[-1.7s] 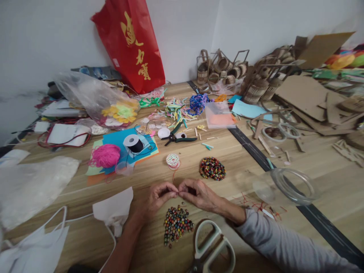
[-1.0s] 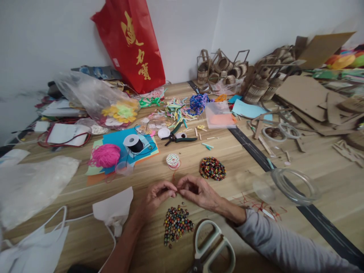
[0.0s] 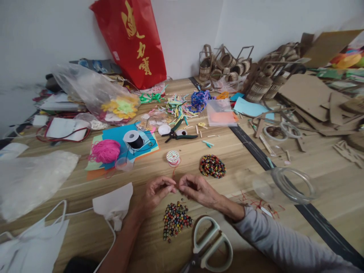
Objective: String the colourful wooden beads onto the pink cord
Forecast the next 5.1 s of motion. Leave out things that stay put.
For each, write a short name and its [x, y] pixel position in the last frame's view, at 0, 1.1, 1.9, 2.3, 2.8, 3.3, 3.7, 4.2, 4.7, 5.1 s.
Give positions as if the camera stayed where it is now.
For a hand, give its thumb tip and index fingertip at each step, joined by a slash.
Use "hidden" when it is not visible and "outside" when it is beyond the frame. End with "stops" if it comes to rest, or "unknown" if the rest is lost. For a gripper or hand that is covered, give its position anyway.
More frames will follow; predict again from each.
small wooden bead: hidden hidden hidden [186, 207] [180, 192] [179, 190] [179, 192] [178, 192] [176, 188] [176, 188]
left hand: [174, 187]/[174, 186] [188, 211]/[189, 210] [184, 207]/[186, 210] [185, 210]/[187, 208] [178, 192]/[182, 193] [176, 194]/[178, 191] [178, 192]/[179, 194] [177, 192]/[177, 196] [174, 189]/[175, 193] [175, 188]/[176, 193]

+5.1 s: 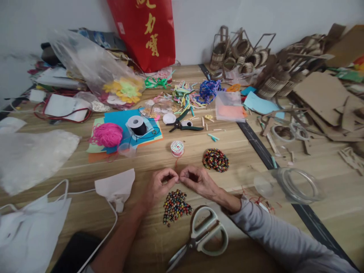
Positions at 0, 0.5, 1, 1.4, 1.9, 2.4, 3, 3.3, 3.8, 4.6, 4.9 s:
small wooden bead: hidden hidden hidden hidden [172, 193] [180, 180] [177, 173] [178, 172] [177, 172] [178, 173] [179, 175]
left hand: [178, 177]/[178, 182] [178, 178]/[176, 181] [177, 176]/[177, 179] [173, 186]/[175, 189] [168, 193]/[171, 197] [177, 182]/[181, 184] [177, 175]/[176, 173] [178, 175]/[176, 172] [178, 175]/[175, 173] [178, 176]/[177, 174] [179, 177]/[178, 175]
right hand: [180, 179]/[181, 181] [180, 179]/[180, 182] [182, 175]/[183, 178] [188, 165]/[189, 169] [188, 165]/[190, 169] [190, 162]/[191, 166] [183, 172]/[183, 177] [182, 174]/[182, 178] stops

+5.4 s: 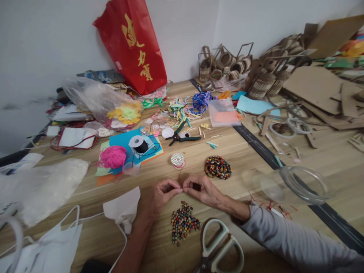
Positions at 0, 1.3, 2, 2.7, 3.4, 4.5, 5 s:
small wooden bead: hidden hidden [186, 202] [181, 191] [179, 188] stops
left hand: [182, 191]/[179, 191] [181, 190]/[180, 194] [186, 202]/[188, 206] [181, 192]/[182, 194] [179, 191]/[179, 189] stops

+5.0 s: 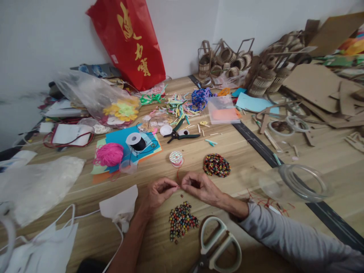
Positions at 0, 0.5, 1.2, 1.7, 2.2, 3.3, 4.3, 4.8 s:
left hand: [178, 190]/[177, 188] [179, 190]/[177, 188] [179, 190]/[178, 189] [180, 192]/[178, 190] [180, 192]/[177, 191] [178, 189]/[177, 192] [182, 198]/[183, 198] [180, 191]/[181, 195]
right hand: [182, 187]/[184, 190] [182, 187]/[184, 191] [182, 188]/[182, 191] [180, 192]/[181, 192] [180, 192]/[181, 192] [180, 190]/[181, 192] [185, 178]/[188, 182] [183, 183]/[185, 187]

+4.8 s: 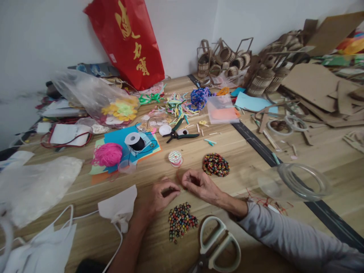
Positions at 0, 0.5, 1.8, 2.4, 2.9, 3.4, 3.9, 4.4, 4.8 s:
left hand: [179, 191]/[180, 195] [175, 188]/[176, 187] [174, 188]/[177, 186] [175, 189]/[178, 188] [177, 190]/[178, 190] [177, 190]/[177, 191] [176, 187]/[174, 190] [176, 188]/[174, 190] [178, 190]/[177, 192]
right hand: [182, 183]/[184, 186] [181, 188]/[183, 191] [181, 189]/[183, 192] [182, 189]/[182, 192] [180, 191]/[180, 192] [180, 192]/[181, 192] [181, 187]/[181, 186] [179, 192]/[179, 192] [181, 186]/[183, 190]

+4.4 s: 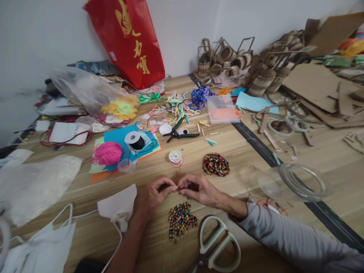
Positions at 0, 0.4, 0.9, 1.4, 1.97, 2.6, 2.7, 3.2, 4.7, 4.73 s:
small wooden bead: hidden hidden hidden hidden [184, 200] [181, 194] [180, 192] [177, 186] stops
left hand: [176, 187]/[174, 190] [178, 189]/[177, 192] [187, 207]/[186, 207] [186, 205]/[184, 205] [183, 201]/[184, 204] [178, 195]/[180, 197] [177, 194]/[179, 194] [176, 189]/[177, 188] stops
right hand: [179, 192]/[179, 191] [181, 186]/[183, 189] [183, 180]/[185, 183] [183, 181]/[185, 184] [183, 181]/[185, 184] [181, 183]/[185, 185] [181, 184]/[185, 186] [181, 187]/[185, 188] [182, 191]/[184, 193] [182, 191]/[184, 193]

